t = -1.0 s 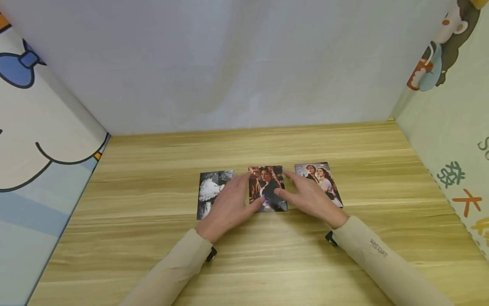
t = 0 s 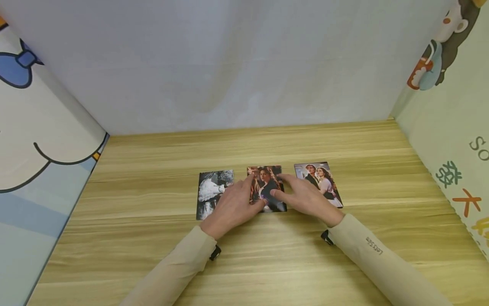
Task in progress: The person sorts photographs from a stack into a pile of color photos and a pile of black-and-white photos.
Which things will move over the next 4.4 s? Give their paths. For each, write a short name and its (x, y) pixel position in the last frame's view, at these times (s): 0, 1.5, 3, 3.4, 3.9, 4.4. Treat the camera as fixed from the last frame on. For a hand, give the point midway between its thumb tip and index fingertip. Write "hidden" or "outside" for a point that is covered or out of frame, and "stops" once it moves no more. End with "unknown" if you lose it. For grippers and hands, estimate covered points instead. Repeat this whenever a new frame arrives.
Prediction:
color photo of a woman in a dark jacket: (266, 189) (265, 181) (269, 176) (272, 175) (281, 173) (293, 172)
left hand: (255, 184) (243, 174) (248, 177) (251, 176) (259, 173) (269, 172)
right hand: (271, 180) (275, 176) (283, 169) (285, 168) (295, 167) (305, 165)

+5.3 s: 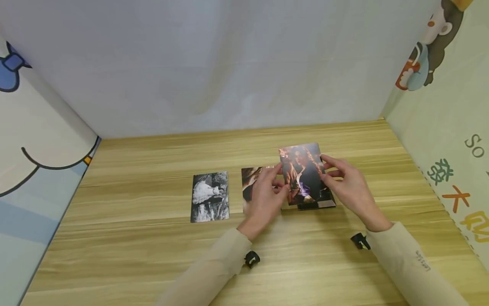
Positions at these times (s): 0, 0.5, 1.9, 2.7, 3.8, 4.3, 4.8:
color photo of a woman in a dark jacket: (303, 173) (311, 174) (313, 178) (311, 181) stops
left hand: (280, 173) (287, 175) (292, 176) (290, 179) (289, 181) (290, 182) (290, 185)
right hand: (314, 165) (320, 166) (323, 170) (319, 173) (319, 175) stops

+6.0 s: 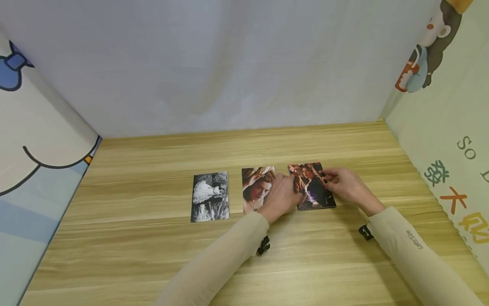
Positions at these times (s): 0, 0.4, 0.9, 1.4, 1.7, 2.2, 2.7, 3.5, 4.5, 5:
left hand: (292, 183) (295, 183) (299, 188) (281, 183) (271, 180) (255, 179) (249, 184) (248, 188) unknown
right hand: (317, 177) (318, 172) (318, 170) (317, 168) (311, 169) (296, 175) (284, 177) (273, 185) (266, 187) (265, 188)

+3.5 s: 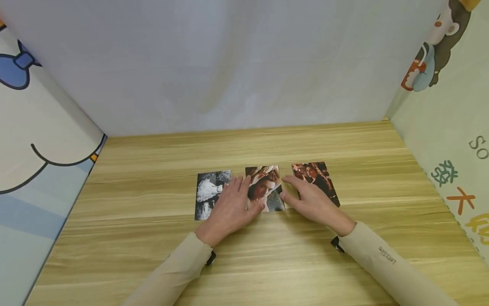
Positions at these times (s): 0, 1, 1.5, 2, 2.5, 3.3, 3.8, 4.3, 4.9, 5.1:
color portrait photo of a woman with a pendant: (264, 189) (264, 189) (264, 189) (263, 188) (264, 184) (266, 181) (272, 177) (281, 173) (294, 171) (297, 171)
right hand: (277, 183) (270, 186) (269, 187) (270, 185) (272, 179) (279, 176) (286, 173) (295, 168) (308, 164) (311, 165)

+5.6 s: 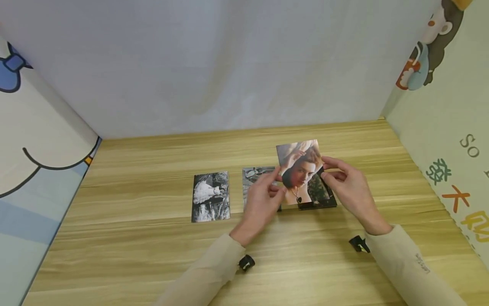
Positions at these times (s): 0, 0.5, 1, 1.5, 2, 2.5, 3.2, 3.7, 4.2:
color portrait photo of a woman with a pendant: (301, 171) (308, 170) (312, 170) (314, 171) (314, 173) (313, 177) (312, 181) stops
left hand: (277, 175) (284, 174) (288, 174) (290, 175) (292, 176) (291, 179) (290, 183) (291, 189) (291, 190)
right hand: (315, 165) (321, 165) (324, 164) (326, 165) (325, 168) (323, 171) (320, 174) stops

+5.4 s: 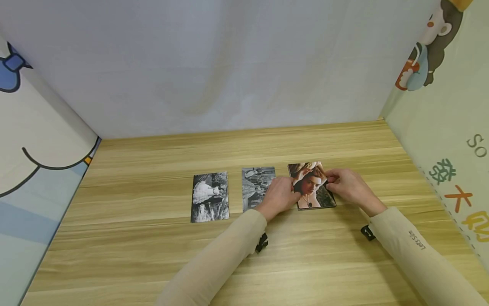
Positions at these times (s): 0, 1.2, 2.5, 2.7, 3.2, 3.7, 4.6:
left hand: (288, 192) (281, 176) (250, 185) (248, 187) (249, 188) (250, 190) (255, 194)
right hand: (317, 178) (318, 167) (289, 178) (283, 180) (276, 182) (273, 185) (270, 189)

